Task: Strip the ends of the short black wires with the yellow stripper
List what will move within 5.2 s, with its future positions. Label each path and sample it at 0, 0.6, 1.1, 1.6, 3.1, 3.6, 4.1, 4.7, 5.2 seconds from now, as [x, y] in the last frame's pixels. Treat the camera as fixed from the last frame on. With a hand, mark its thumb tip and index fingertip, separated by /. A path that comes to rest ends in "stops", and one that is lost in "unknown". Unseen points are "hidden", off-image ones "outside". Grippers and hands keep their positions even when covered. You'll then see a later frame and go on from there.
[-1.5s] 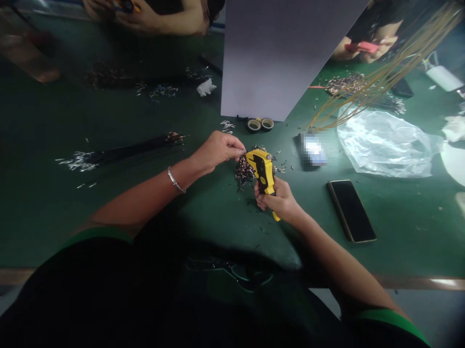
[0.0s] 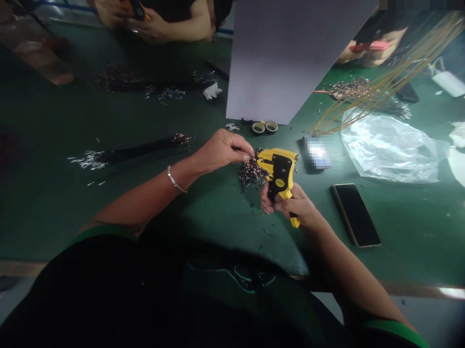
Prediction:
left hand: [248, 159]/[253, 158] [249, 157]/[254, 162] [249, 155]/[254, 161] [247, 155]/[249, 159] [243, 156]/[245, 160] [251, 160]/[253, 168] stops
right hand: [275, 208]/[267, 195] [273, 208]/[268, 196] [266, 206]/[266, 197] [268, 204]/[267, 193] [274, 199]/[272, 188] [272, 207]/[266, 193] [273, 208]/[266, 194] [272, 209]/[266, 195] [269, 208]/[267, 197]

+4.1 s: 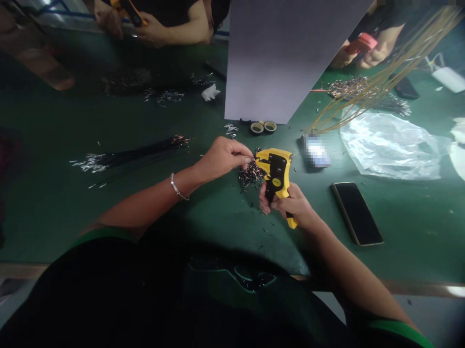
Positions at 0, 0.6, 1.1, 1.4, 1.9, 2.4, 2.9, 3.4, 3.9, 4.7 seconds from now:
yellow wire stripper: [278, 175] [278, 176] [276, 177] [271, 178] [267, 175] [266, 175] [264, 179] [272, 175] [271, 173] [239, 198]
short black wire: [254, 159] [253, 160] [251, 160] [250, 159] [247, 161] [248, 161] [246, 160] [248, 159] [248, 164] [246, 144]
left hand: [250, 159]/[253, 163] [248, 161]/[252, 165] [248, 160]/[252, 165] [246, 159]/[250, 163] [243, 161]/[246, 165] [244, 164]/[244, 168] [246, 162]/[245, 165] [242, 160]/[243, 165] [245, 165]/[245, 169] [240, 145]/[243, 150]
right hand: [272, 208]/[265, 194] [271, 209]/[265, 195] [268, 207]/[266, 197] [262, 204]/[263, 195] [263, 202]/[262, 193] [265, 200]/[263, 192] [265, 208]/[261, 197] [266, 206]/[264, 194] [268, 202]/[266, 190] [250, 209]/[252, 201]

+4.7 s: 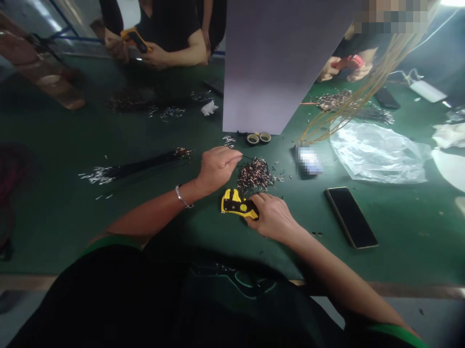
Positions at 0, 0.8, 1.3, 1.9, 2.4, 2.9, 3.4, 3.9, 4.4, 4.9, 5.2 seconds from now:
yellow wire stripper: [240, 205] [249, 217] stops
short black wire: [244, 156] [263, 187] [262, 184] [258, 189] [259, 181] [263, 197] [260, 198] [250, 203] [246, 206] [252, 206] [254, 206]
left hand: [239, 156]/[242, 161] [255, 187]/[262, 188] [258, 174]/[247, 182] [256, 168]/[258, 173] [263, 180]/[269, 187] [259, 194]/[263, 203] [257, 205]/[259, 213] [248, 214]/[244, 220] [247, 212]/[245, 219] [248, 208]/[254, 209] [248, 211]/[251, 209]
right hand: [250, 216]/[252, 208] [267, 194]/[262, 195] [275, 192]/[268, 194] [267, 202]/[261, 206] [269, 201]/[265, 206] [262, 206]/[264, 214] [258, 209]/[260, 216] [250, 211]/[254, 221] [250, 210]/[253, 220] [258, 206]/[257, 212] [261, 206]/[258, 211]

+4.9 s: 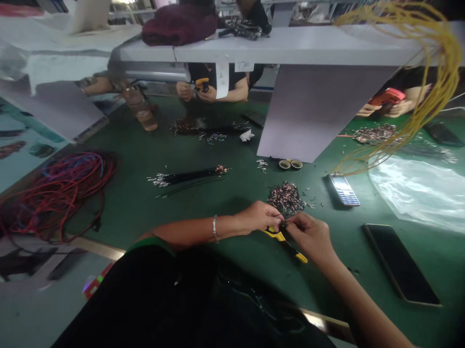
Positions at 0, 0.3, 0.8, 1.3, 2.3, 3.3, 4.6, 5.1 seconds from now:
yellow wire stripper: [281, 238] [281, 238] [281, 238] [281, 238] [272, 230] [313, 214] [311, 218] [307, 218]
short black wire: [284, 222] [286, 223] [286, 219] [286, 222] [272, 203] [267, 189] [269, 189] [271, 192]
left hand: [281, 223]/[286, 225] [281, 226]/[283, 225] [277, 221]/[279, 221] [278, 222]/[280, 223] [272, 205]/[273, 208] [267, 191]/[268, 192] [267, 191]/[270, 192] [269, 192]/[272, 195]
right hand: [290, 223]/[289, 230] [294, 224]/[290, 228] [295, 221]/[291, 225] [293, 223]/[291, 227] [282, 238]/[281, 226] [305, 234]/[302, 221] [299, 233]/[294, 224] [304, 242]/[291, 225]

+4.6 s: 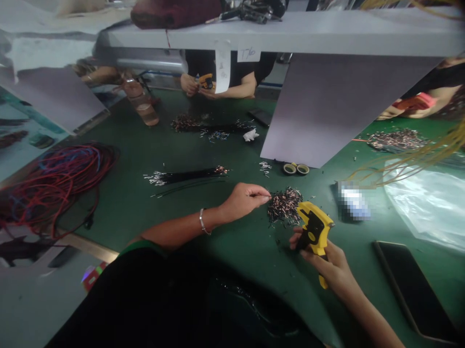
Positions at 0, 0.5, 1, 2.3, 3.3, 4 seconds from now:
short black wire: [270, 197] [272, 201] [276, 207] [275, 208] [272, 200] [276, 200]
left hand: [268, 199]/[271, 201] [269, 201]/[273, 204] [273, 208]/[275, 211] [273, 209]/[274, 212] [270, 201]/[273, 206] [271, 200]/[275, 203]
right hand: [300, 248]/[296, 238] [305, 260]/[292, 239] [308, 265]/[290, 240] [295, 255]/[288, 246] [297, 248]/[296, 242] [296, 257]/[285, 239]

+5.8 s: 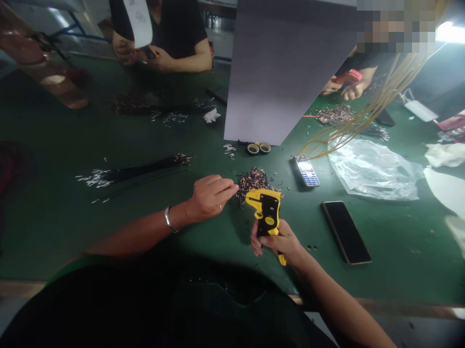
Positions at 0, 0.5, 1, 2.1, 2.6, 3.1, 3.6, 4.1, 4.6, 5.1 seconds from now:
yellow wire stripper: [268, 214] [267, 213] [269, 204] [265, 208] [262, 212] [263, 213] [264, 215] [263, 211] [263, 210] [260, 215]
short black wire: [238, 187] [239, 187] [233, 183] [236, 194] [233, 196] stops
left hand: [234, 187]/[237, 191] [234, 189]/[239, 192] [232, 186]/[235, 189] [234, 194]/[234, 196] [231, 198]/[230, 197] [229, 198]/[228, 198] stops
right hand: [259, 241]/[255, 235] [254, 237]/[255, 233] [259, 229]/[259, 222] [259, 239]/[251, 225] [255, 243]/[248, 230] [256, 244]/[249, 233] [255, 241]/[252, 236] [253, 236]/[255, 236] [257, 240]/[248, 227] [255, 244]/[244, 230]

